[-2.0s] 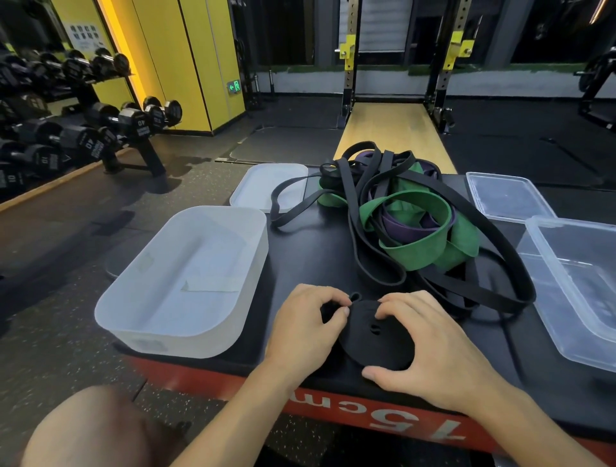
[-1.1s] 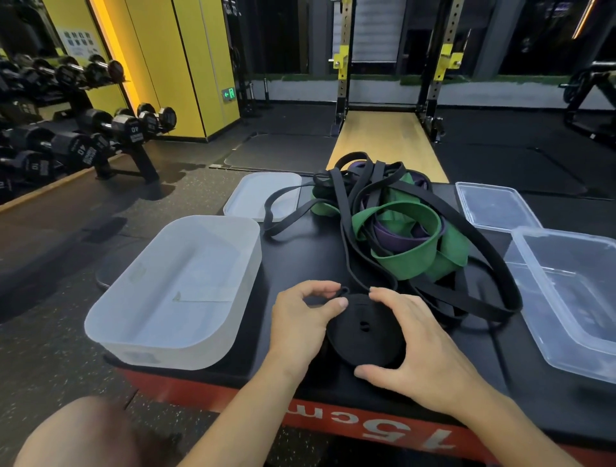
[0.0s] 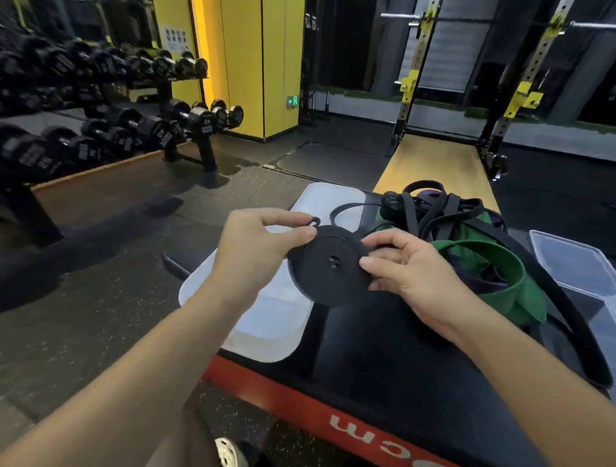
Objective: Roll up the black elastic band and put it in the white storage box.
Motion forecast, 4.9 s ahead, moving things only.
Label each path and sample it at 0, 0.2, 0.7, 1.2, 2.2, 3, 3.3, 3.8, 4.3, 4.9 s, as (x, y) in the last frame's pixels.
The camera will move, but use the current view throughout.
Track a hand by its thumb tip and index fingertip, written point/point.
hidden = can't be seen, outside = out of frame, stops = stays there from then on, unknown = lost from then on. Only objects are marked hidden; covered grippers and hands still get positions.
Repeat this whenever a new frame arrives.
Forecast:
coiled black elastic band: (331, 265) (270, 262) (239, 287) (240, 292) (225, 312) (246, 308) (256, 311) (262, 318) (269, 324) (267, 318)
left hand: (312, 232)/(311, 219) (263, 242)/(264, 233) (254, 259)/(254, 253) (234, 250)/(234, 237) (205, 314)/(194, 289) (240, 329)/(213, 312) (254, 339)/(233, 314) (248, 336)/(238, 316) (255, 332)/(249, 325) (246, 343)/(234, 309)
right hand: (361, 264)/(361, 249) (311, 260)/(306, 245) (264, 264)/(256, 254) (257, 270)/(253, 263) (229, 298)/(226, 292) (235, 296)/(227, 295) (266, 316)/(251, 299) (272, 331)/(263, 321) (264, 339)/(268, 327) (269, 329)/(276, 313)

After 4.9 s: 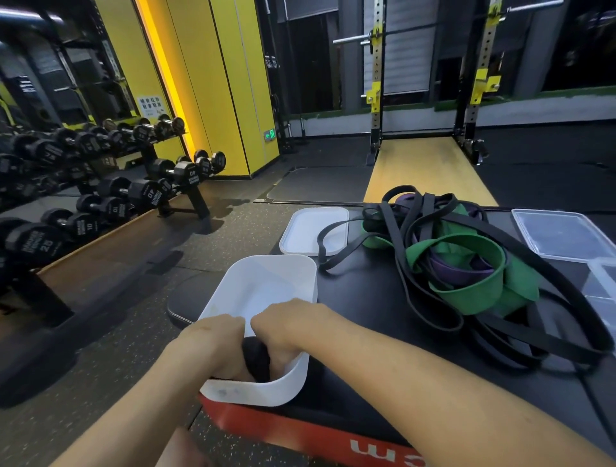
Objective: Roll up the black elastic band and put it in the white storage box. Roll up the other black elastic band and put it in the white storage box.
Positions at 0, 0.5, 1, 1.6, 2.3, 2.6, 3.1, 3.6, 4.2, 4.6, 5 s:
coiled black elastic band: (256, 357) (257, 357) (258, 355) (281, 345) (281, 345) (281, 345) (281, 345) hidden hidden hidden hidden
loose black elastic band: (399, 234) (399, 234) (399, 234) (399, 234) (399, 234) (399, 234) (405, 227) (413, 213) (421, 204) (434, 46) (425, 69)
left hand: (253, 383)/(236, 352) (243, 378)/(242, 354) (229, 368)/(226, 364) (290, 307)/(282, 292) (302, 308)/(303, 291) (352, 289)/(338, 254) (422, 244)/(405, 235) (426, 217)/(410, 214) (417, 161)/(417, 150) outside outside
right hand: (274, 364)/(277, 347) (270, 365)/(269, 345) (265, 365)/(277, 346) (311, 300)/(310, 284) (493, 323)/(473, 303) (462, 325)/(469, 318) (447, 328)/(456, 309) (441, 341)/(442, 308) (447, 217)/(460, 177) (406, 95)/(471, 23) (390, 102)/(392, 126)

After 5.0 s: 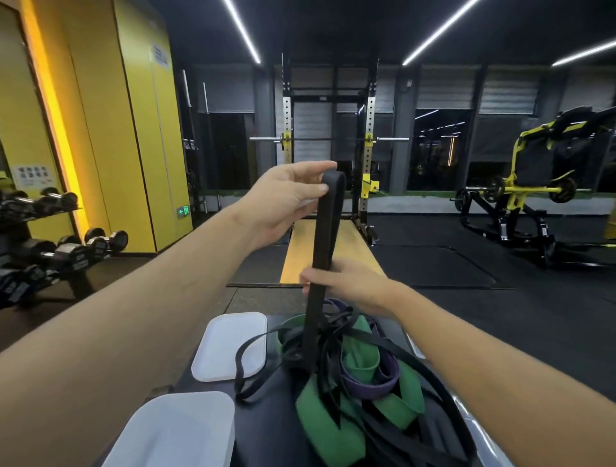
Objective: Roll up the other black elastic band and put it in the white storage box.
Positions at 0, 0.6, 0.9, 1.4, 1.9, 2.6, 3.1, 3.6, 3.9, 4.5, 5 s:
loose black elastic band: (323, 246) (336, 256) (324, 290) (314, 288) (330, 239) (336, 284) (316, 298) (301, 284) (314, 296) (292, 311) (271, 320)
green elastic band: (354, 400) (354, 400) (354, 400) (354, 400) (354, 400) (354, 400) (354, 400) (354, 400) (354, 400) (354, 400) (334, 397)
left hand: (322, 192)/(336, 167) (346, 254)/(366, 282) (335, 221)/(343, 244) (306, 163)/(316, 182) (302, 222)/(306, 239) (360, 277)/(347, 271) (319, 263)/(320, 271) (290, 265)/(289, 270) (308, 296)/(319, 307) (294, 291)/(287, 289) (277, 287)/(266, 286)
right hand: (299, 272)/(302, 284) (354, 164)/(329, 178) (363, 221)/(324, 269) (310, 400)/(313, 403) (357, 228)/(367, 223) (313, 195)/(307, 223) (333, 283)/(315, 296) (340, 302)/(347, 321) (341, 254)/(334, 262) (318, 313)/(305, 312) (327, 428)/(353, 429)

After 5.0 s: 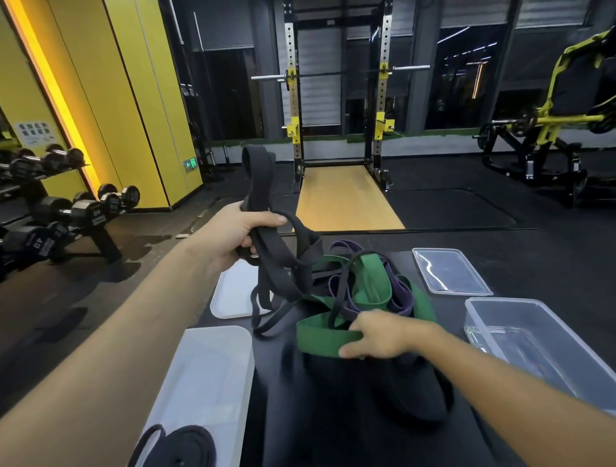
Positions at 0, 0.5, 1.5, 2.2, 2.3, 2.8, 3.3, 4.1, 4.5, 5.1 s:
loose black elastic band: (279, 255) (289, 268) (314, 300) (299, 337) (302, 335) (319, 340) (335, 356) (326, 357) (318, 348) (325, 357)
green elastic band: (346, 327) (374, 320) (386, 326) stops
left hand: (283, 222)/(272, 219) (297, 245)/(285, 239) (327, 266)/(311, 267) (300, 256)/(305, 252) (296, 278)/(305, 273) (309, 335)/(306, 298) (323, 346)/(332, 317) (371, 439)/(366, 393) (372, 427)/(378, 409) (332, 428)/(341, 395)
right hand: (341, 355)/(366, 355) (420, 332)/(411, 324) (337, 383)/(338, 339) (376, 403)/(360, 398) (375, 401)/(361, 396) (381, 412)/(359, 401) (385, 415)/(372, 410) (392, 406)/(376, 399) (395, 415)/(378, 420) (399, 416)/(390, 411)

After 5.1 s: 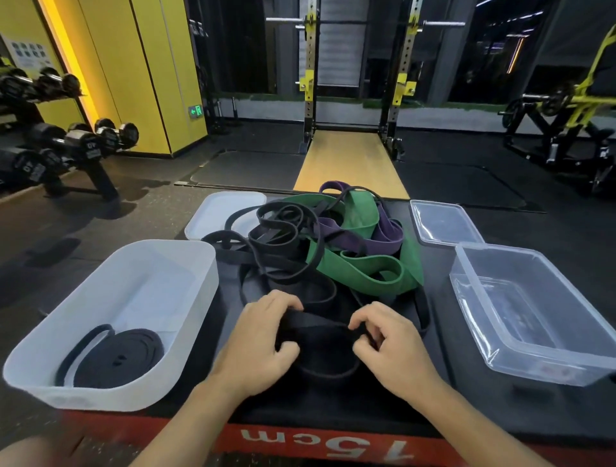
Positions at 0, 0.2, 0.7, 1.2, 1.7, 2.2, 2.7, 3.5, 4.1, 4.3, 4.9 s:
loose black elastic band: (291, 274) (287, 276) (286, 272) (283, 268) (279, 269) (277, 268) (281, 259) (286, 264) (273, 265) (274, 262) (269, 264)
left hand: (288, 343)/(302, 313) (295, 337)/(305, 304) (302, 324)/(310, 295) (296, 327)/(298, 311) (310, 334)/(306, 341) (308, 335)/(300, 334) (303, 314)/(297, 313) (270, 303)/(269, 301) (341, 358)/(369, 308) (347, 345)/(363, 331) (341, 337)/(345, 326)
right hand: (362, 342)/(352, 334) (361, 339)/(352, 341) (363, 318)/(356, 312) (358, 337)/(357, 323) (366, 321)/(369, 324) (349, 356)/(346, 324) (376, 324)/(380, 336) (372, 326)/(371, 333) (359, 371)/(353, 337) (371, 360)/(354, 346) (352, 339)/(345, 312)

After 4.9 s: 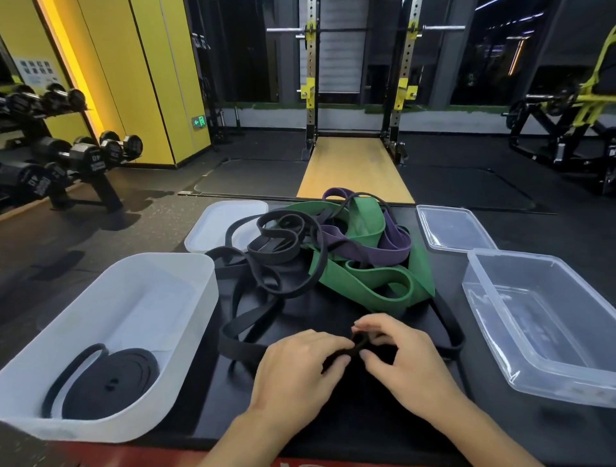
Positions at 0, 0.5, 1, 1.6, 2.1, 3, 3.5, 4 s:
left hand: (348, 356)/(352, 343) (353, 374)/(357, 352) (351, 372)/(349, 361) (353, 371)/(358, 358) (348, 360)/(348, 330) (348, 362)/(351, 326) (340, 359)/(341, 342) (370, 384)/(352, 356)
right hand: (360, 357)/(352, 328) (367, 367)/(344, 346) (371, 371)/(347, 345) (358, 374)/(347, 352) (358, 370)/(347, 351) (355, 357)/(355, 353) (349, 352)/(355, 352) (356, 352)/(357, 355)

